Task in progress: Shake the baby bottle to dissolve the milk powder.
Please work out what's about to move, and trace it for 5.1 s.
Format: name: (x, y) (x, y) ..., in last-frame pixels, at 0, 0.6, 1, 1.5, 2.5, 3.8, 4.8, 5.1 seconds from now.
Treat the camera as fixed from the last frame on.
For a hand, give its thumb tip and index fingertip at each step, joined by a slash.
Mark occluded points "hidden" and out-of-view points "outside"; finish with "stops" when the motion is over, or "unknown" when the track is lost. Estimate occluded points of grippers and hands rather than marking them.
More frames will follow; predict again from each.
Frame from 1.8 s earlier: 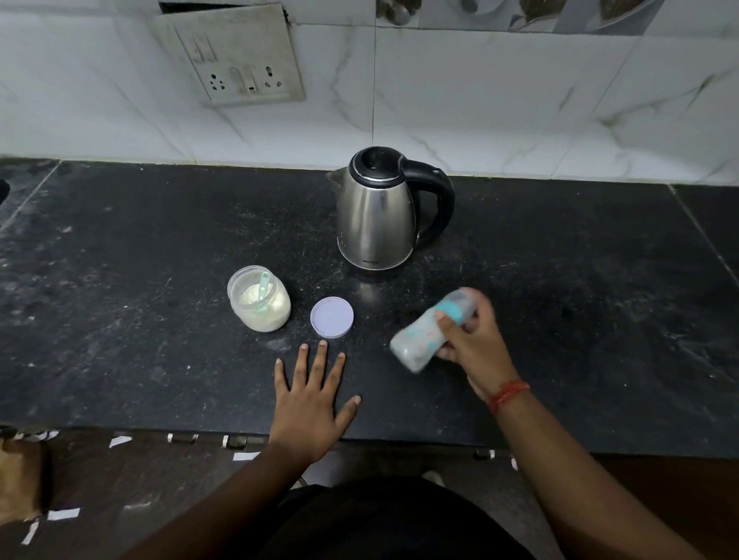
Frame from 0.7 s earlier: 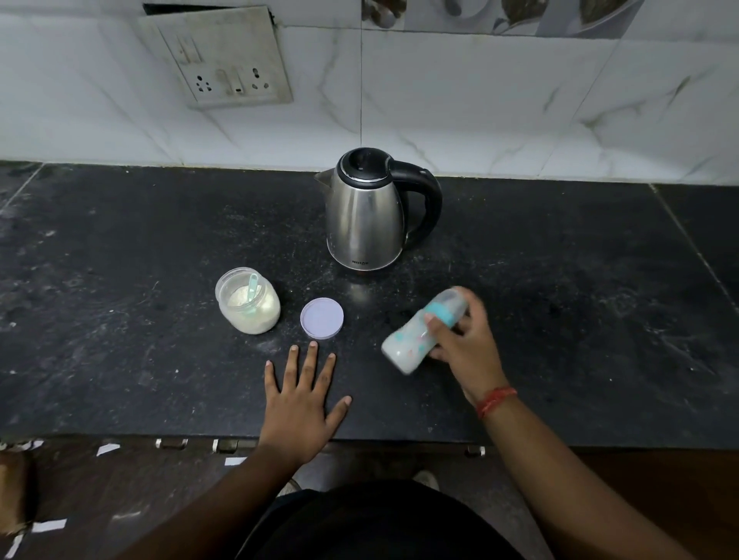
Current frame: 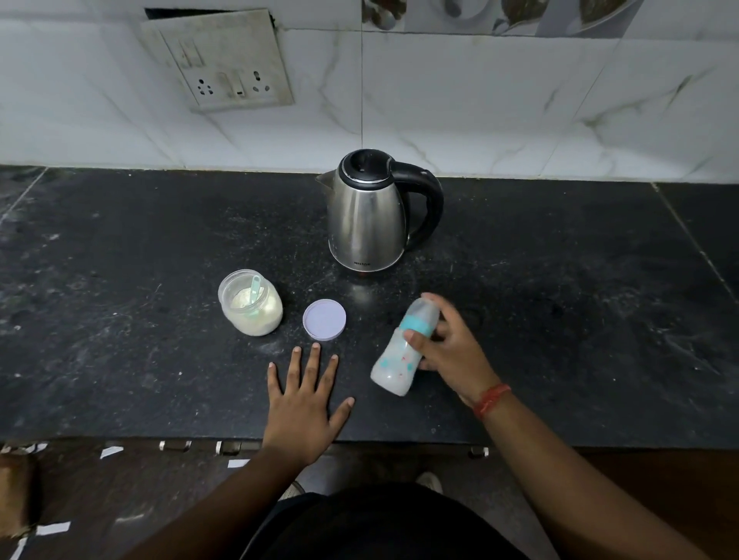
baby bottle with teal collar: (405, 345) (436, 315) (420, 331) (437, 314) (433, 316) (416, 333) (410, 338) (423, 316)
right hand: (411, 326)/(428, 294) (437, 306)/(456, 290) (422, 316)/(438, 292) (437, 303)/(455, 286) (431, 307)/(453, 285) (419, 313)/(435, 280) (411, 322)/(424, 289) (422, 307)/(441, 279)

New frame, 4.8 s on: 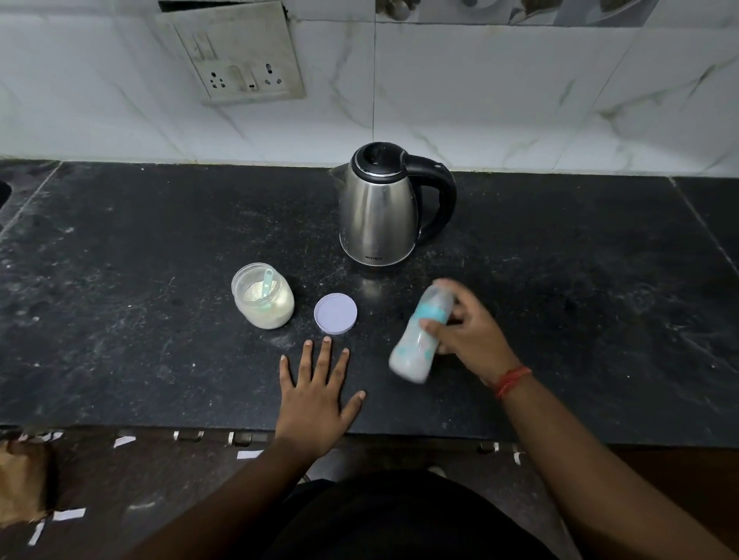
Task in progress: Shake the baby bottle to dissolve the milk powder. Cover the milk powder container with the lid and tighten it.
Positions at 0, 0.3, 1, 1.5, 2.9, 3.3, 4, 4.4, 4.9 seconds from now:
baby bottle with teal collar: (421, 333) (435, 310) (432, 314) (423, 331) (424, 295) (421, 285) stops
round lavender lid: (335, 313) (335, 313) (335, 313) (335, 313) (335, 313) (335, 313) (326, 300) (331, 291) (333, 260)
clear milk powder jar: (263, 297) (263, 297) (263, 297) (263, 297) (263, 297) (263, 297) (263, 297) (263, 293) (309, 291)
left hand: (359, 390)/(341, 353) (360, 390)/(342, 353) (359, 390)/(341, 353) (360, 390)/(342, 353) (359, 391)/(342, 353) (308, 387)/(283, 347) (269, 334)/(216, 296) (286, 313)/(248, 273) (334, 312)/(298, 270)
right hand: (423, 317)/(436, 283) (435, 301)/(454, 273) (435, 303)/(457, 270) (426, 317)/(440, 282) (412, 299)/(449, 249) (353, 297)/(364, 263) (321, 320)/(327, 275) (320, 310)/(320, 266) (328, 290)/(344, 267)

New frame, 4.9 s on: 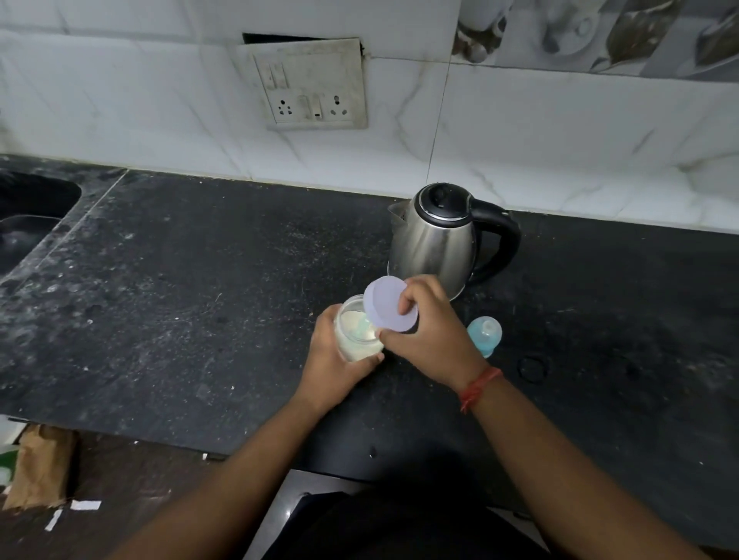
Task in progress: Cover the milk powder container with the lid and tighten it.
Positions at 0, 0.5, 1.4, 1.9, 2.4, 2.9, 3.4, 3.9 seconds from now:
round lavender lid: (390, 304) (385, 327) (384, 314) (366, 309) (354, 313) (364, 312) stops
clear milk powder jar: (359, 330) (373, 342) (374, 336) (361, 331) (352, 329) (366, 329) stops
left hand: (383, 355)/(349, 307) (395, 366)/(371, 306) (406, 362)/(377, 306) (397, 352)/(361, 302) (374, 348)/(341, 308) (376, 342)/(336, 293) (435, 248)/(409, 189) (441, 248)/(418, 191)
right hand: (382, 335)/(402, 312) (393, 354)/(361, 303) (367, 325)/(373, 286) (348, 318)/(369, 288) (342, 339)/(367, 281) (377, 301)/(404, 258) (502, 230)/(503, 203) (514, 229)/(500, 203)

